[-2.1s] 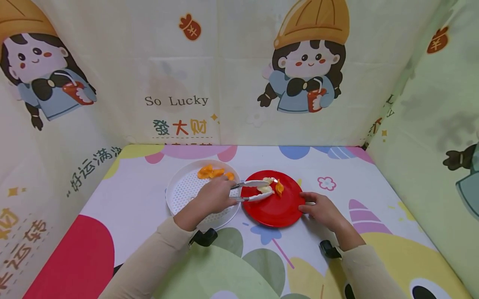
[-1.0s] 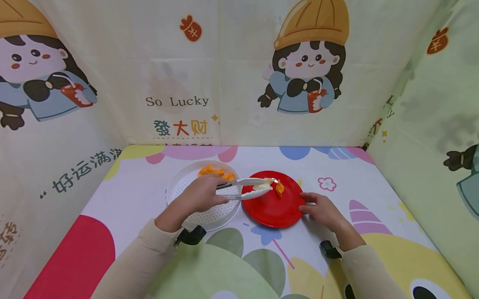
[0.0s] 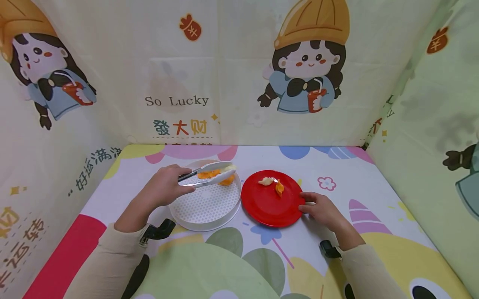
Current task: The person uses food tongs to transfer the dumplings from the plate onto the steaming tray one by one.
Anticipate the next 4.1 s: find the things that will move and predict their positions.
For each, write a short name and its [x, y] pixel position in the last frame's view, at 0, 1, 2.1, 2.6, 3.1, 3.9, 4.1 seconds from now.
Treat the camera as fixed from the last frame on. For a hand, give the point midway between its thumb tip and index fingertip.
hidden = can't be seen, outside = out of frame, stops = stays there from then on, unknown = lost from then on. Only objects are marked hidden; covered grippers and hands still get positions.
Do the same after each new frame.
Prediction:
metal food tongs: [202, 176] [175, 181] [171, 184] [171, 184] [171, 182] [181, 179] [187, 180]
white dumpling: [228, 169] [200, 172] [194, 175] stops
left hand: [190, 183] [162, 188] [158, 191] [159, 191] [158, 189] [170, 187] [176, 187]

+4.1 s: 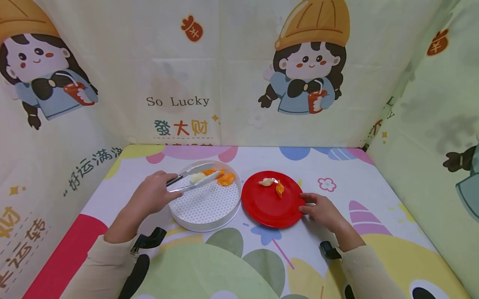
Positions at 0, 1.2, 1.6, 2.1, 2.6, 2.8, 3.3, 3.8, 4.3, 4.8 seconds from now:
metal food tongs: [188, 180] [236, 182] [241, 183] [245, 183] [246, 183] [246, 183] [247, 183] [244, 180] [229, 177] [206, 175]
white dumpling: [266, 182] [266, 182] [266, 182] [266, 182] [266, 182] [266, 182] [266, 181] [265, 177] [251, 171] [231, 168]
left hand: [177, 187] [227, 187] [233, 188] [236, 190] [238, 189] [239, 189] [239, 189] [235, 188] [221, 182] [195, 180]

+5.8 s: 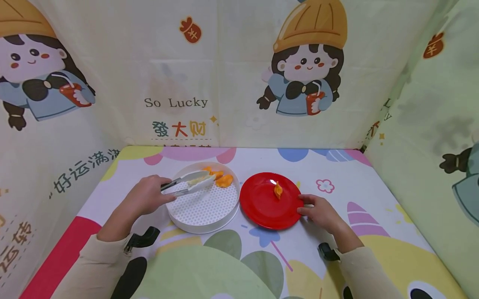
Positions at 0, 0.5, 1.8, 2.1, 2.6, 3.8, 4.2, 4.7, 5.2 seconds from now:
metal food tongs: [183, 184] [183, 187] [189, 180] [200, 182] [221, 184] [253, 193] stops
left hand: [171, 192] [169, 194] [177, 188] [188, 188] [212, 191] [244, 201] [245, 202] [243, 201] [247, 204]

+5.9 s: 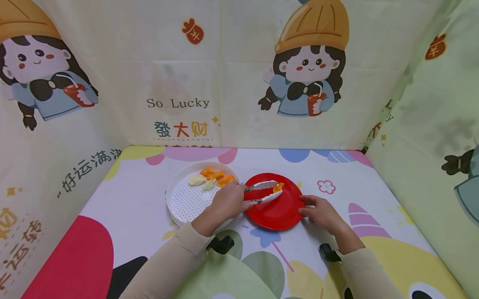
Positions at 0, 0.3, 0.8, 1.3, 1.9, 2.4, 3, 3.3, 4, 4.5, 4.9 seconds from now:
metal food tongs: [257, 194] [256, 195] [255, 193] [244, 188] [223, 192] [201, 194] [190, 197] [189, 198] [188, 195] [206, 196] [224, 202]
orange dumpling: [278, 188] [278, 188] [280, 186] [271, 179] [254, 179] [231, 180] [218, 185] [216, 186] stops
left hand: [247, 203] [248, 203] [246, 200] [236, 196] [214, 197] [191, 201] [179, 206] [176, 206] [178, 203] [194, 205] [214, 211]

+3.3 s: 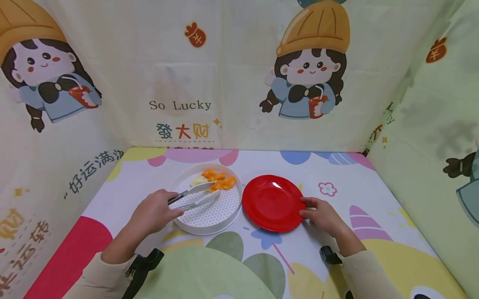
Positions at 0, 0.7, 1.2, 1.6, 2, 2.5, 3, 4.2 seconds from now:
metal food tongs: [190, 199] [189, 196] [207, 197] [225, 203] [238, 210] [247, 222] [248, 225] [250, 228]
left hand: [178, 207] [179, 204] [195, 206] [215, 212] [232, 222] [243, 232] [244, 235] [244, 242]

